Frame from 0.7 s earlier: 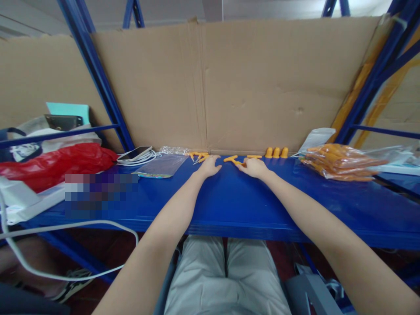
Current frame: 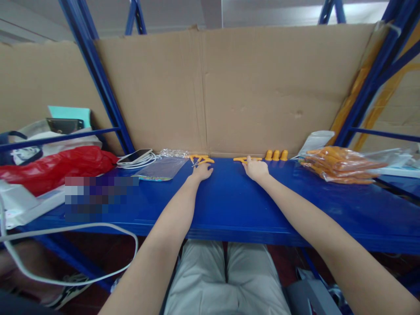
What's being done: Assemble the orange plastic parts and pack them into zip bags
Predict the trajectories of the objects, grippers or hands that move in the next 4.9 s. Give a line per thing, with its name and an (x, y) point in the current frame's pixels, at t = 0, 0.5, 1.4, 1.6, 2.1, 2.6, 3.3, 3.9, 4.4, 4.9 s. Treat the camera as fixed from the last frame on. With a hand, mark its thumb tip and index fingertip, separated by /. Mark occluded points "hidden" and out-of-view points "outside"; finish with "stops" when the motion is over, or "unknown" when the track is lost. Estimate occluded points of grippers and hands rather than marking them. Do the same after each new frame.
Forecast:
orange T-handle corkscrew: (205, 160) (206, 159) (222, 169) (221, 169) (221, 171) (221, 171) (222, 172) (225, 172) stops
left hand: (210, 168)/(211, 166) (205, 168)/(207, 167) (222, 172)/(224, 167) (222, 171)/(223, 166) (224, 173)/(219, 168) (223, 174)/(220, 170) stops
right hand: (243, 163)/(247, 159) (238, 169)/(234, 166) (238, 171)/(234, 169) (238, 171)/(234, 169) (241, 162)/(239, 165) (264, 155)/(266, 147) (261, 159)/(264, 156) (263, 161)/(262, 159) (257, 162)/(258, 158) (259, 158)/(259, 157)

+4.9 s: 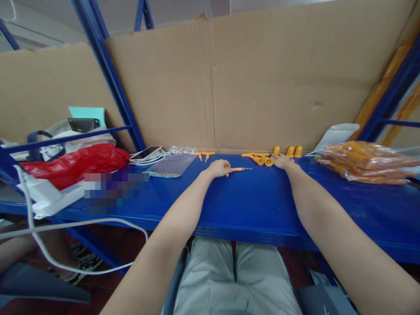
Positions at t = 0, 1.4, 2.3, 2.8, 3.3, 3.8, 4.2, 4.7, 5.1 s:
orange plastic sleeve: (276, 151) (276, 151) (265, 154) (258, 161) (262, 158) (254, 161) stops
left hand: (233, 170)/(230, 170) (233, 170)/(228, 171) (230, 166)/(228, 161) stops
right hand: (270, 155)/(270, 153) (274, 162)/(276, 158) (268, 158)/(263, 152) (260, 163)/(254, 158) (264, 160)/(261, 157) (256, 162)/(250, 160) (256, 162)/(248, 159) (256, 159)/(248, 157) (251, 164)/(247, 159)

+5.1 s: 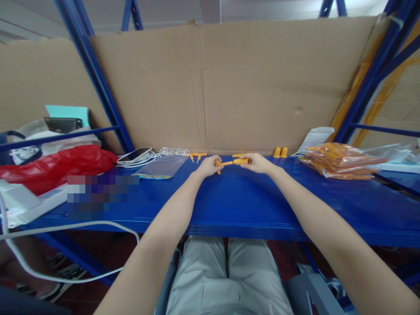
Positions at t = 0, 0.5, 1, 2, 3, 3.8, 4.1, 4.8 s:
right hand: (241, 165)/(237, 160) (243, 162)/(239, 153) (240, 159)/(241, 159) (242, 160)/(242, 165) (242, 162)/(244, 166) (239, 164)/(241, 168) (239, 163)/(240, 165) (240, 169)/(238, 165)

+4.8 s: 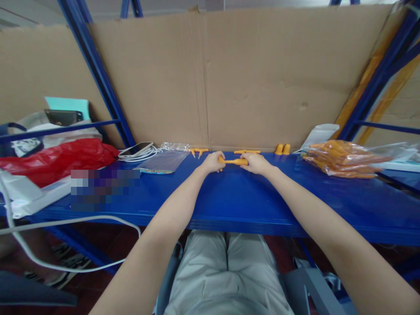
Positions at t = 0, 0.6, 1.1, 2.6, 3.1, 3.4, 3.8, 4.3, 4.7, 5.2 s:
left hand: (223, 166)/(225, 160) (227, 165)/(227, 159) (227, 165)/(227, 159) (232, 165)/(229, 164) (231, 167)/(230, 164) (230, 165)/(230, 163) stops

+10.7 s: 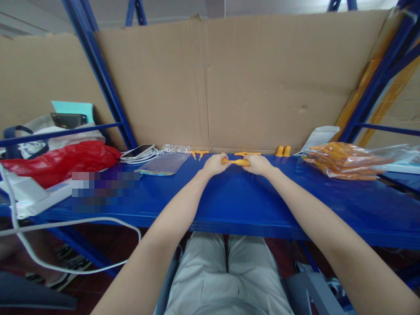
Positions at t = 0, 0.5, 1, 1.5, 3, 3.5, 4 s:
orange T-handle corkscrew: (228, 162) (226, 162) (231, 156) (236, 157) stops
orange T-handle corkscrew: (201, 154) (201, 154) (201, 154) (201, 154) (204, 154) (213, 160) (217, 162)
left hand: (230, 164)/(228, 161) (227, 163)/(224, 160) (224, 163)/(221, 152) (220, 164)/(216, 157) (214, 164)/(211, 163) (231, 167)/(232, 170) (215, 165)/(220, 161)

